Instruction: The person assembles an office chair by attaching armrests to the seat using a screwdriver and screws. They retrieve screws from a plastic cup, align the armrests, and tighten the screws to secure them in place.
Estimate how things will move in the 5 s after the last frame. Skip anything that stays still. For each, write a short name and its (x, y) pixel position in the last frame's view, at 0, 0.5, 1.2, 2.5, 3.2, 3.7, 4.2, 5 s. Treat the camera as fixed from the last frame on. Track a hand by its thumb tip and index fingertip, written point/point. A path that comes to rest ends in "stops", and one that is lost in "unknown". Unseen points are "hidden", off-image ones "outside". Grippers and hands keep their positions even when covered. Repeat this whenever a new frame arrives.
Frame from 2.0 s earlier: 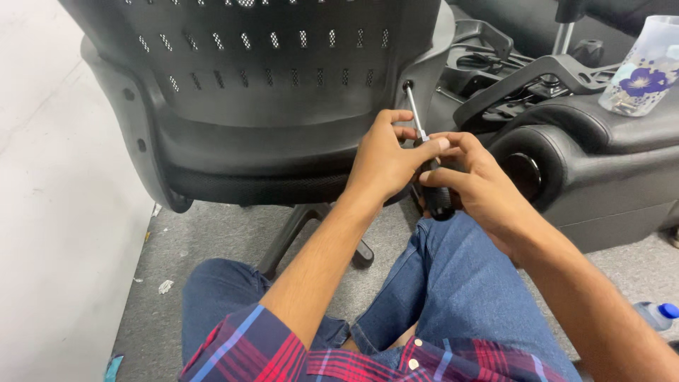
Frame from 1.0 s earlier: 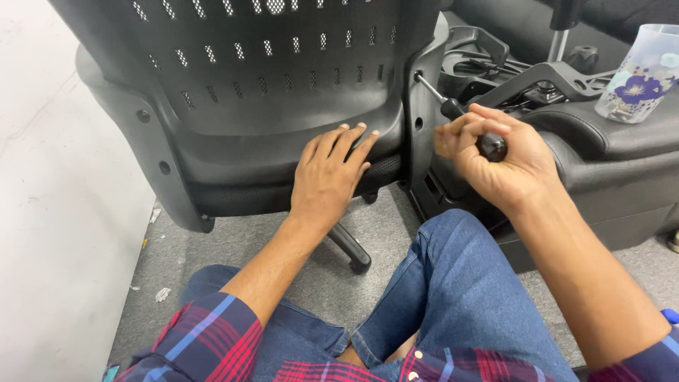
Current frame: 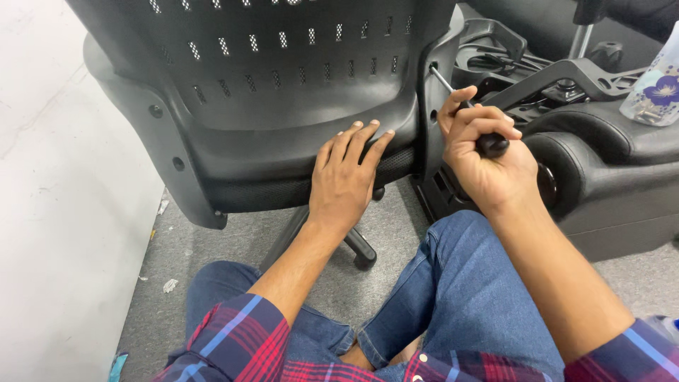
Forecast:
black-handled screwdriver: (466, 109) (461, 120) (460, 109) (449, 94) (400, 130) (403, 160) (395, 160) (380, 155)
black office chair: (289, 114) (286, 114) (298, 110) (296, 117) (280, 114) (275, 114) (270, 118) (263, 116)
left hand: (369, 165)/(387, 132) (368, 165)/(386, 132) (446, 155)/(430, 134) (463, 107)/(446, 81) (389, 151)/(388, 119) (409, 180)/(422, 191) (389, 160)/(413, 182) (391, 170)/(395, 158)
right hand: (484, 95)/(466, 102) (458, 114)/(468, 112) (467, 95)/(457, 102) (451, 92)/(437, 99) (426, 94)/(412, 102) (422, 101)/(408, 113) (418, 107)/(404, 119) (409, 111)/(398, 116)

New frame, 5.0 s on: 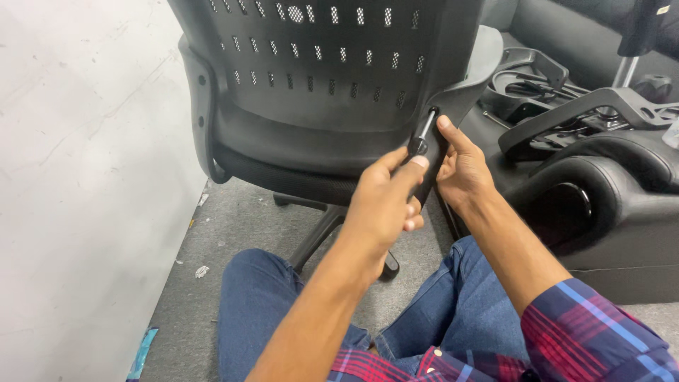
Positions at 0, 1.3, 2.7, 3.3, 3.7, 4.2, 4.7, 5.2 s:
black-handled screwdriver: (416, 154) (469, 165) (417, 187) (341, 215) (252, 191) (257, 211) (297, 247) (359, 248)
clear plastic cup with blue flowers: (673, 136) (673, 136) (531, 129) (388, 173) (332, 187) (313, 206) (317, 210) (399, 195)
left hand: (425, 167)/(429, 158) (474, 189)/(466, 165) (438, 193)/(435, 202) (308, 187)/(360, 188) (282, 193)/(285, 180) (266, 206)/(285, 193) (271, 225)/(312, 218) (351, 222)/(371, 231)
right hand: (444, 120)/(433, 125) (551, 143)/(591, 134) (475, 166)/(507, 127) (362, 217)/(383, 145) (385, 186)/(352, 186) (376, 199)/(343, 198) (388, 202)/(379, 193) (380, 230)/(382, 189)

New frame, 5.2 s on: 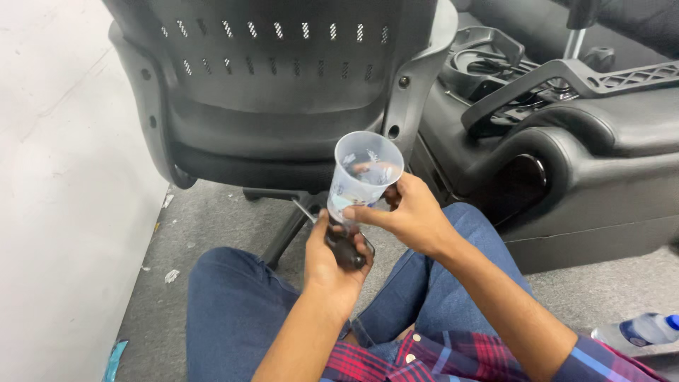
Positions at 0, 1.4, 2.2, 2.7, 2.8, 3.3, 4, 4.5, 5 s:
black-handled screwdriver: (333, 237) (505, 158) (439, 149) (368, 139) (364, 140) (375, 112) (355, 104) (370, 100) (394, 113)
clear plastic cup with blue flowers: (362, 177) outside (668, 74) stops
small metal screw: hidden hidden hidden (395, 159) (391, 159) (396, 135) (390, 137) stops
left hand: (323, 211)/(345, 218) (524, 165)/(523, 176) (461, 171)/(454, 182) (404, 168)/(378, 168) (398, 167)/(375, 169) (400, 140)/(379, 141) (388, 135)/(368, 135) (387, 142)/(370, 134) (391, 134)/(376, 134)
right hand: (351, 216)/(351, 174) (631, 95)/outside (530, 143)/(529, 118) (403, 157)/(407, 133) (402, 159)/(402, 137) (410, 125)/(403, 125) (403, 130)/(394, 124) stops

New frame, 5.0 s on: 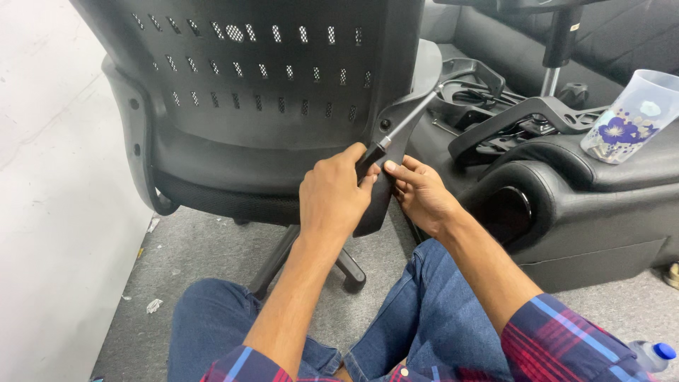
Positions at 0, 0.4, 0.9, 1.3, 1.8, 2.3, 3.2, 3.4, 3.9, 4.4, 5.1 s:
black-handled screwdriver: (380, 149) (371, 146) (375, 139) (371, 142) (356, 145) (359, 171) (355, 231) stops
left hand: (376, 169)/(362, 169) (375, 173)/(362, 168) (376, 166)/(362, 161) (374, 176)/(360, 171) (373, 175)/(357, 176) (352, 190)/(366, 191) (349, 236)/(366, 242) (348, 236)/(367, 242) (352, 235)/(364, 238) (355, 236)/(360, 244) (361, 245)/(358, 227)

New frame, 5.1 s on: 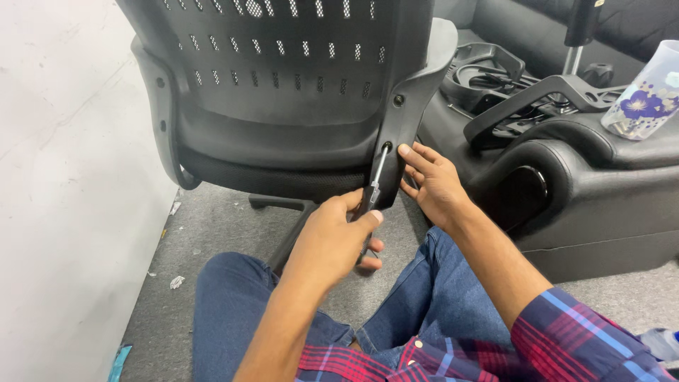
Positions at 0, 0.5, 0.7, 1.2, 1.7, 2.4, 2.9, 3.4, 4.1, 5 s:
black-handled screwdriver: (370, 202) (371, 192) (379, 193) (384, 204) (391, 200) (386, 196) (390, 195) (400, 198) (408, 196) (435, 190)
left hand: (376, 214)/(373, 200) (371, 197)/(367, 177) (390, 211)/(377, 175) (368, 202)/(377, 224) (399, 210)/(393, 228) (377, 185)/(388, 204) (382, 189)/(383, 207) (418, 199)/(403, 214) (419, 199)/(402, 208) (331, 163)/(328, 166)
right hand: (403, 147)/(398, 143) (399, 157)/(402, 177) (385, 172)/(377, 196) (399, 190)/(379, 195) (393, 182)/(399, 198) (400, 185)/(390, 193) (396, 175)/(388, 185) (397, 175)/(379, 178) (401, 163)/(384, 172) (421, 171)/(420, 184)

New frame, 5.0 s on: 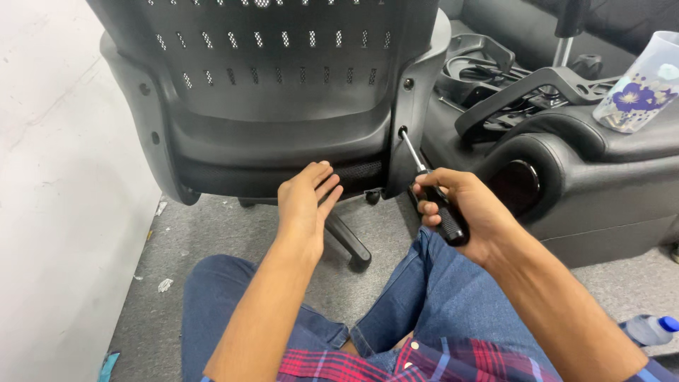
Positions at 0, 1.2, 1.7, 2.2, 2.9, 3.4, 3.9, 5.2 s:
black-handled screwdriver: (432, 190) (448, 180) (447, 183) (440, 184) (442, 177) (452, 171) (445, 178) (446, 169)
black office chair: (278, 107) (284, 102) (284, 102) (283, 103) (289, 106) stops
left hand: (325, 164)/(322, 165) (285, 144)/(307, 164) (297, 148)/(309, 163) (426, 179)/(432, 207) (374, 158)/(367, 118) stops
right hand: (418, 171)/(417, 184) (438, 166)/(435, 154) (434, 174)/(436, 158) (430, 174)/(432, 159) (437, 154)/(430, 149) (452, 145)/(440, 151) (443, 165)/(442, 161) (449, 144)/(442, 163)

